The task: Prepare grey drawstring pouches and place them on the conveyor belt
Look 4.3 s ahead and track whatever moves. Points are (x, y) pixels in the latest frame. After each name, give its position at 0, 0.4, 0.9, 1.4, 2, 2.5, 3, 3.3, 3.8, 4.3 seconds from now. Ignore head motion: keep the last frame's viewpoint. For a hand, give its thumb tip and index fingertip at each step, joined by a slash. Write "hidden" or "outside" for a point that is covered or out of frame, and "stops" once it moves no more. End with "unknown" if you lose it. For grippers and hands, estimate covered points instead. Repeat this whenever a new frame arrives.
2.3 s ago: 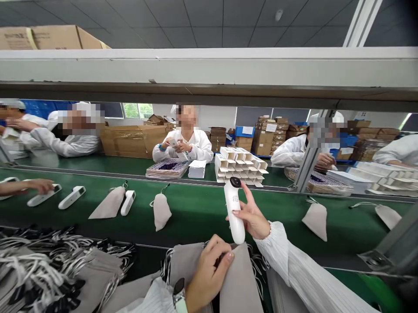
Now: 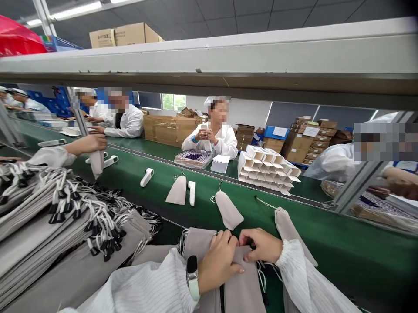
white handheld thermometer: (191, 193) (191, 193) (191, 193) (210, 192) (252, 210) hidden hidden hidden hidden hidden
grey drawstring pouch: (243, 283) (244, 286) (247, 288) (235, 281) (250, 276) (232, 261) (254, 261) (280, 204) (282, 216) outside
white handheld thermometer: (147, 177) (147, 177) (147, 177) (147, 177) (147, 177) (147, 177) (147, 177) (147, 177) (147, 177) (207, 197)
grey drawstring pouch: hidden hidden hidden hidden hidden (258, 287) (258, 287) (258, 287) (238, 277) (230, 270)
left hand: (243, 274)/(239, 253) (241, 262)/(238, 252) (243, 246)/(240, 259) (242, 250)/(249, 253) (238, 238)/(239, 247) (231, 215)/(232, 221) (226, 220)/(230, 240) (246, 247)/(252, 242) (238, 259)/(241, 254) (240, 259)/(237, 264)
right hand: (245, 262)/(240, 250) (246, 264)/(240, 248) (245, 254)/(244, 248) (210, 203)/(212, 192) (245, 202)/(251, 191) (239, 213)/(238, 237) (248, 237)/(227, 213) (270, 199)/(284, 193) (260, 208)/(263, 198) (207, 197)/(212, 188)

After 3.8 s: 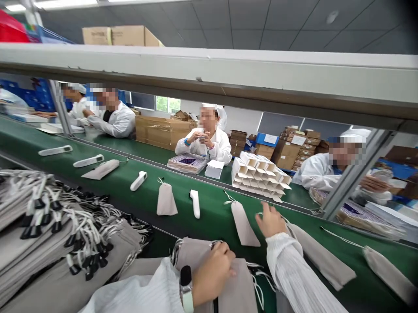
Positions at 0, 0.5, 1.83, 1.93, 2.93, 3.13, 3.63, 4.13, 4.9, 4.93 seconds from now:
grey drawstring pouch: (282, 224) (414, 283) stops
grey drawstring pouch: (238, 290) (230, 282) (276, 276) (284, 276) (271, 226) outside stops
white handheld thermometer: (138, 181) (138, 181) (138, 181) (138, 181) (138, 181) (138, 181) (138, 181) (138, 181) (252, 210) (254, 211)
left hand: (236, 268)/(238, 263) (238, 268)/(235, 273) (246, 262)/(223, 281) (244, 257)/(221, 279) (234, 264)/(243, 259) (232, 264)/(239, 261) (238, 264)/(237, 268) (243, 255)/(235, 267) (241, 248)/(238, 261) (242, 248)/(238, 261)
right hand: (257, 214)/(259, 204) (204, 203)/(209, 193) (266, 202)/(265, 214) (265, 200)/(254, 209) (258, 220)/(258, 213) (239, 253)/(237, 246) (240, 274)/(239, 263) (227, 214)/(227, 217) (246, 211)/(255, 198) (247, 211)/(257, 197)

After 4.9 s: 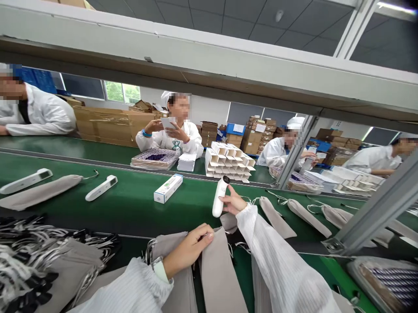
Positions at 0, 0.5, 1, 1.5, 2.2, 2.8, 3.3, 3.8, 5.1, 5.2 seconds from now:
grey drawstring pouch: (221, 273) (225, 267) (233, 261) (257, 260) (247, 213) (264, 216) stops
white handheld thermometer: (101, 188) (101, 188) (101, 188) (101, 188) (101, 188) (101, 188) (101, 188) (174, 196) hidden hidden
grey drawstring pouch: hidden hidden (249, 289) (249, 289) (249, 289) (226, 281) (220, 280) (205, 284) (209, 272) (211, 270)
left hand: (214, 232)/(212, 244) (207, 219)/(208, 224) (210, 229)/(199, 249) (214, 243)/(209, 268) (207, 250)/(217, 241) (200, 248)/(211, 243) (215, 239)/(208, 254) (217, 260)/(225, 256) (203, 216)/(202, 224) (203, 217)/(200, 223)
right hand: (219, 198)/(227, 184) (207, 220)/(208, 228) (224, 193)/(222, 197) (231, 265)/(200, 251) (248, 203)/(255, 201) (211, 249)/(209, 238) (218, 243)/(221, 245) (171, 195)/(178, 187) (209, 213)/(206, 231) (214, 210)/(212, 220)

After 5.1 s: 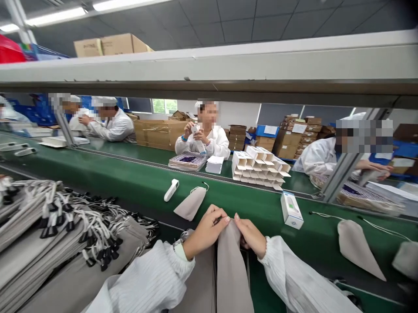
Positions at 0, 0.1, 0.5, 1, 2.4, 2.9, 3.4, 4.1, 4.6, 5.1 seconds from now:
grey drawstring pouch: (233, 268) (235, 267) (250, 263) (278, 215) (406, 249) stops
white handheld thermometer: (171, 190) (171, 190) (171, 190) (171, 190) (209, 191) (240, 184) hidden hidden hidden hidden
grey drawstring pouch: (199, 283) (199, 283) (199, 283) (199, 282) hidden (221, 268) (216, 263) (226, 271) (245, 202) (250, 209)
left hand: (228, 215)/(227, 223) (228, 216)/(225, 222) (229, 211)/(220, 227) (195, 249)/(202, 240) unknown
right hand: (234, 213)/(231, 231) (239, 211)/(237, 222) (243, 220)/(235, 209) (272, 207)/(285, 200) (205, 201)/(209, 189) (239, 190)/(250, 173) (230, 207)/(226, 217) (245, 198)/(236, 207) (240, 202)/(245, 198) (248, 208)/(251, 209)

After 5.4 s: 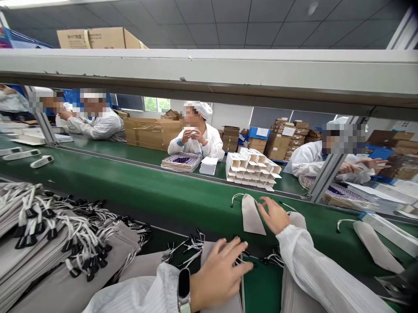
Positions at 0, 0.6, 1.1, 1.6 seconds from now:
left hand: (242, 280)/(255, 269) (250, 300)/(265, 299) outside (248, 287)/(257, 295)
right hand: (260, 205)/(260, 201) (270, 199)/(268, 192) (330, 196)/(334, 190) (233, 232)/(228, 222)

